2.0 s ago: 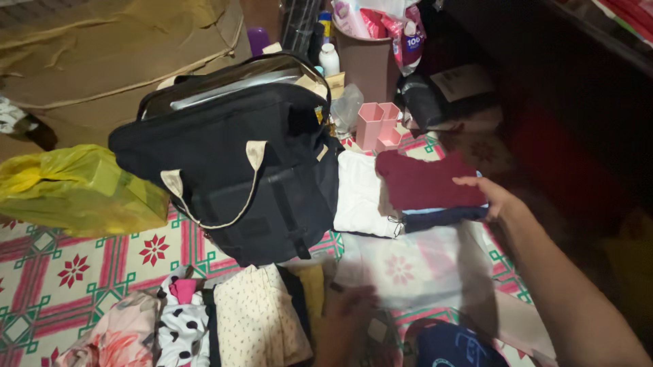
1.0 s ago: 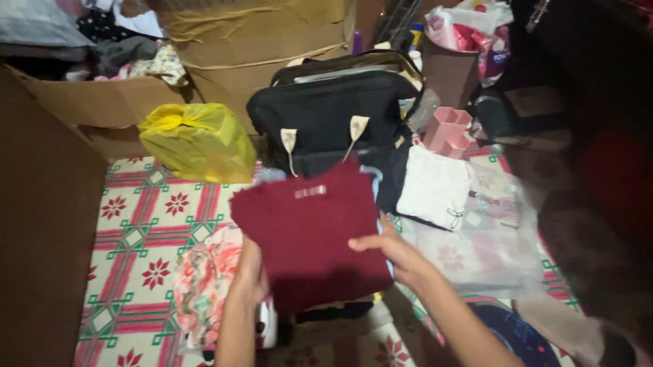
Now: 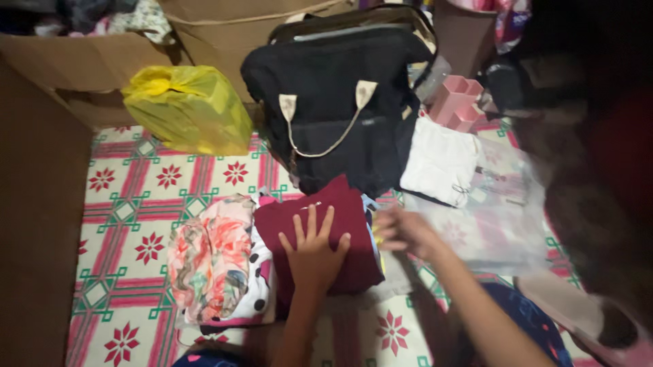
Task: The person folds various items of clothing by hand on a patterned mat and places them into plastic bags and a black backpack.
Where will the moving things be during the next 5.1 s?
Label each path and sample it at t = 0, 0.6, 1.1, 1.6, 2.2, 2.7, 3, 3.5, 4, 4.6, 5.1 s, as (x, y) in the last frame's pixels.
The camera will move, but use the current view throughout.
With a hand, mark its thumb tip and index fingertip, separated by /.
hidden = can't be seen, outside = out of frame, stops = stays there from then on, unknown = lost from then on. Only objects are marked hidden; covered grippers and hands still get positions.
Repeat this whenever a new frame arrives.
folded clothes stack with white top: (441, 163) (441, 163) (445, 147) (447, 145) (324, 221) (318, 218) stops
frosted plastic zip bag: (485, 216) (485, 216) (485, 216) (485, 216) (485, 216) (496, 190) (596, 229) (506, 160) (288, 58) (247, 174) (200, 180)
left hand: (348, 236)/(328, 206) (348, 232)/(330, 204) (348, 232)/(330, 203) (347, 232)/(328, 203) (307, 232)/(298, 207) (381, 198)/(392, 180) (435, 170)/(458, 167) (356, 134)/(393, 92) (175, 141)/(202, 95) (159, 248)/(193, 200) (157, 259)/(175, 198)
right hand: (392, 208)/(381, 220) (452, 182)/(444, 187) (459, 155)/(445, 161) (473, 169)/(455, 154) (379, 232)/(371, 232) (459, 223)/(461, 211) (492, 175)/(483, 152) (595, 136)/(600, 85) (406, 107)/(411, 80) (357, 155)/(326, 136) (324, 153)/(317, 154)

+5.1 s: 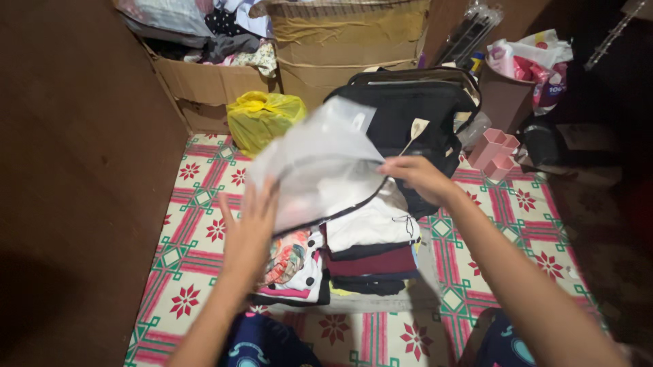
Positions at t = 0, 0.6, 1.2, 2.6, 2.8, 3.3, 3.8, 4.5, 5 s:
folded clothes stack with white top: (372, 224) (373, 220) (382, 208) (370, 236) (363, 238) (362, 209) (377, 163) (354, 207) (372, 212)
frosted plastic zip bag: (314, 168) (328, 176) (325, 177) (301, 200) (301, 196) (306, 192) (295, 146) (328, 203) (375, 242)
left hand: (249, 232)/(272, 188) (289, 220)/(300, 182) (281, 187)/(308, 152) (329, 234)/(346, 206) (329, 237)/(345, 200) (336, 227)/(368, 188) (310, 196)/(311, 181) (378, 232)/(396, 202) (472, 270)/(461, 247)
right hand: (383, 174)/(375, 175) (390, 238)/(384, 240) (394, 218)/(384, 208) (399, 195)/(379, 217) (373, 209)/(365, 219) (376, 233)/(363, 224) (393, 181)/(380, 170) (367, 233)/(358, 225) (451, 289)/(412, 262)

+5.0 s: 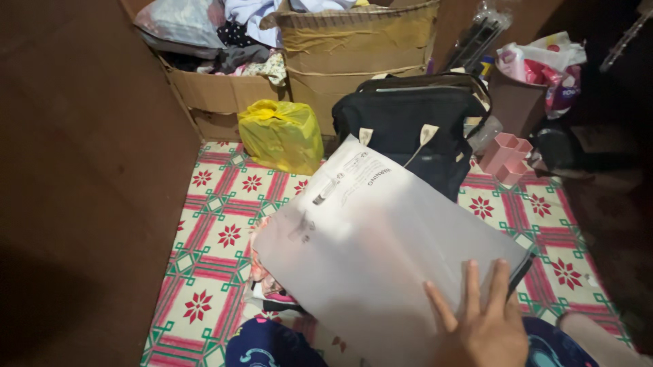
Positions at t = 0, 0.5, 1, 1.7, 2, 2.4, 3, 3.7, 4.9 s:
folded clothes stack with maroon top: (395, 274) (395, 274) (395, 274) (395, 274) (395, 274) (395, 274) (395, 274) (395, 274) (368, 242)
folded clothes stack with white top: (383, 219) (345, 216) (326, 216) (326, 216) (323, 208) (300, 182) (467, 165) (534, 228) (533, 224)
frosted plastic zip bag: (383, 250) (334, 238) (327, 229) (317, 239) (313, 238) (296, 208) (442, 194) (532, 255) (534, 247)
left hand: (484, 280)/(472, 256) (399, 268)/(421, 230) (321, 269)/(329, 259) (251, 201)/(250, 214) (258, 211)/(264, 214) (246, 183)/(253, 180) (374, 143)/(387, 137) (462, 249)/(465, 236) (378, 248)/(370, 236)
right hand: (463, 298)/(422, 270) (430, 245)/(410, 234) (416, 226)/(409, 217) (400, 163)/(397, 185) (355, 186)/(357, 211) (335, 168)/(330, 171) (520, 168)/(509, 168) (575, 296)/(575, 281) (426, 266)/(422, 267)

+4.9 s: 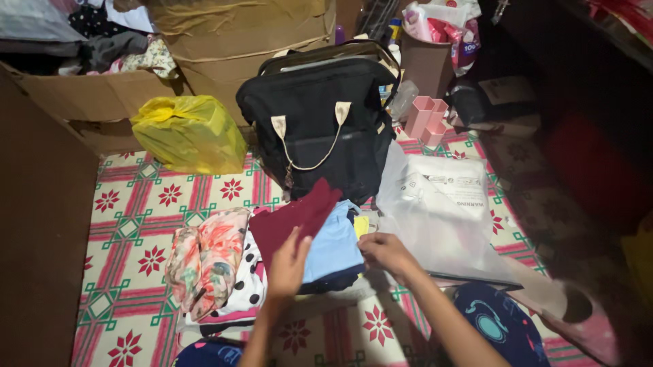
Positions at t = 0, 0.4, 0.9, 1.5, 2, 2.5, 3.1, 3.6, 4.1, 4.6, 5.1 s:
folded clothes stack with maroon top: (301, 232) (298, 232) (302, 232) (376, 222) (500, 261) (465, 233) (481, 256) (486, 306) (458, 272) (454, 215) (445, 199)
frosted plastic zip bag: (441, 216) (441, 216) (441, 216) (441, 216) (441, 216) (441, 216) (441, 216) (454, 188) (464, 176) (467, 178) (461, 174)
left hand: (308, 240)/(299, 228) (327, 253)/(314, 219) (335, 281)/(323, 226) (390, 266)/(412, 246) (429, 226)/(469, 253) (401, 189)/(439, 208) (386, 269)/(396, 268) (395, 219)/(437, 189) (394, 215)/(446, 194) (397, 229)/(443, 216) (419, 243)/(426, 227)
right hand: (361, 245)/(359, 246) (357, 226)/(355, 234) (348, 242)/(352, 249) (401, 232)/(370, 237) (522, 246)/(484, 238) (501, 238)/(470, 230) (509, 255)/(479, 245) (504, 295)/(472, 284) (479, 266)/(453, 258) (468, 212)/(448, 204) (457, 199)/(441, 191)

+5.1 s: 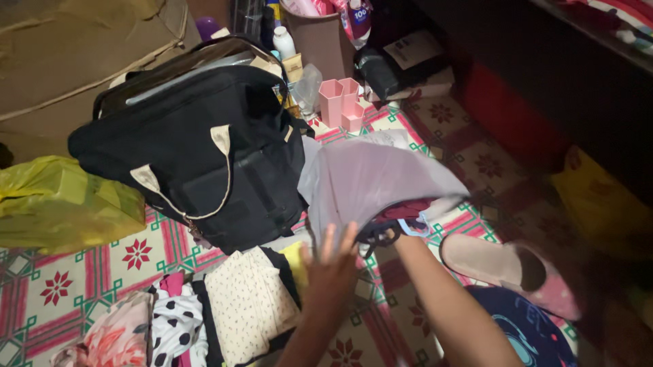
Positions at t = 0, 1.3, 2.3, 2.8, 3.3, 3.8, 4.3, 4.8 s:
folded clothes stack with maroon top: (380, 189) (405, 144) (379, 185) stops
frosted plastic zip bag: (375, 183) (408, 170) (362, 215) (354, 242) stops
folded cream dotted, black and yellow clothes: (250, 304) (250, 304) (250, 304) (250, 304) (254, 295) (271, 284) (271, 287) (274, 298)
left hand: (359, 261)/(360, 242) (407, 144)/(413, 129) (288, 258)/(289, 248) (212, 318)/(193, 311) (232, 305)/(243, 312) (231, 286)/(249, 288) (246, 284)/(262, 300) (240, 317)/(255, 303)
right hand: (391, 185)/(374, 180) (452, 189)/(436, 182) (413, 190)/(430, 175) (351, 201)/(352, 188) (260, 278)/(273, 284) (286, 262)/(284, 277) (276, 266)/(275, 270) (287, 268)/(282, 272)

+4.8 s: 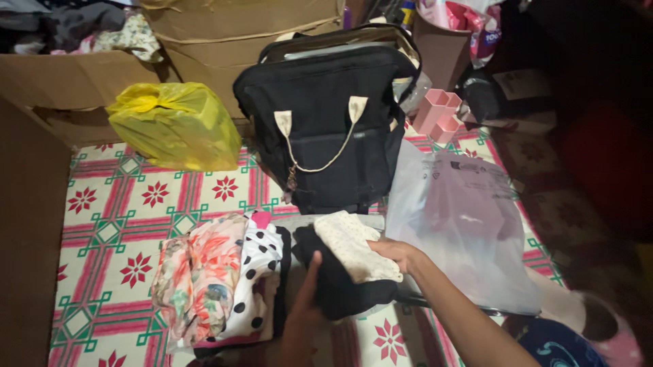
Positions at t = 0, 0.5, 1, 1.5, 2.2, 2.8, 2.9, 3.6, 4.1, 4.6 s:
frosted plastic zip bag: (457, 229) (457, 229) (457, 229) (447, 228) (455, 211) (464, 209) (462, 212) (482, 236) (460, 237) (454, 232)
folded cream dotted, black and yellow clothes: (347, 263) (380, 236) (533, 243) (532, 252) (536, 269) (465, 285) (462, 303) (493, 274) (479, 267) (484, 263)
left hand: (324, 266)/(334, 260) (343, 225)/(363, 219) (411, 312)/(415, 304) (423, 296)/(425, 294) (425, 258)/(443, 238) (401, 261)/(431, 250) (405, 253)/(424, 234) (433, 287)/(464, 259) (398, 306)/(423, 302) (294, 283)/(298, 270)
right hand: (360, 243)/(351, 246) (404, 224)/(389, 222) (555, 237)/(533, 231) (571, 243)/(548, 236) (578, 277)/(555, 268) (484, 283)/(467, 279) (483, 288)/(466, 285) (493, 275)/(509, 313) (486, 272)/(470, 266) (385, 318)/(383, 321)

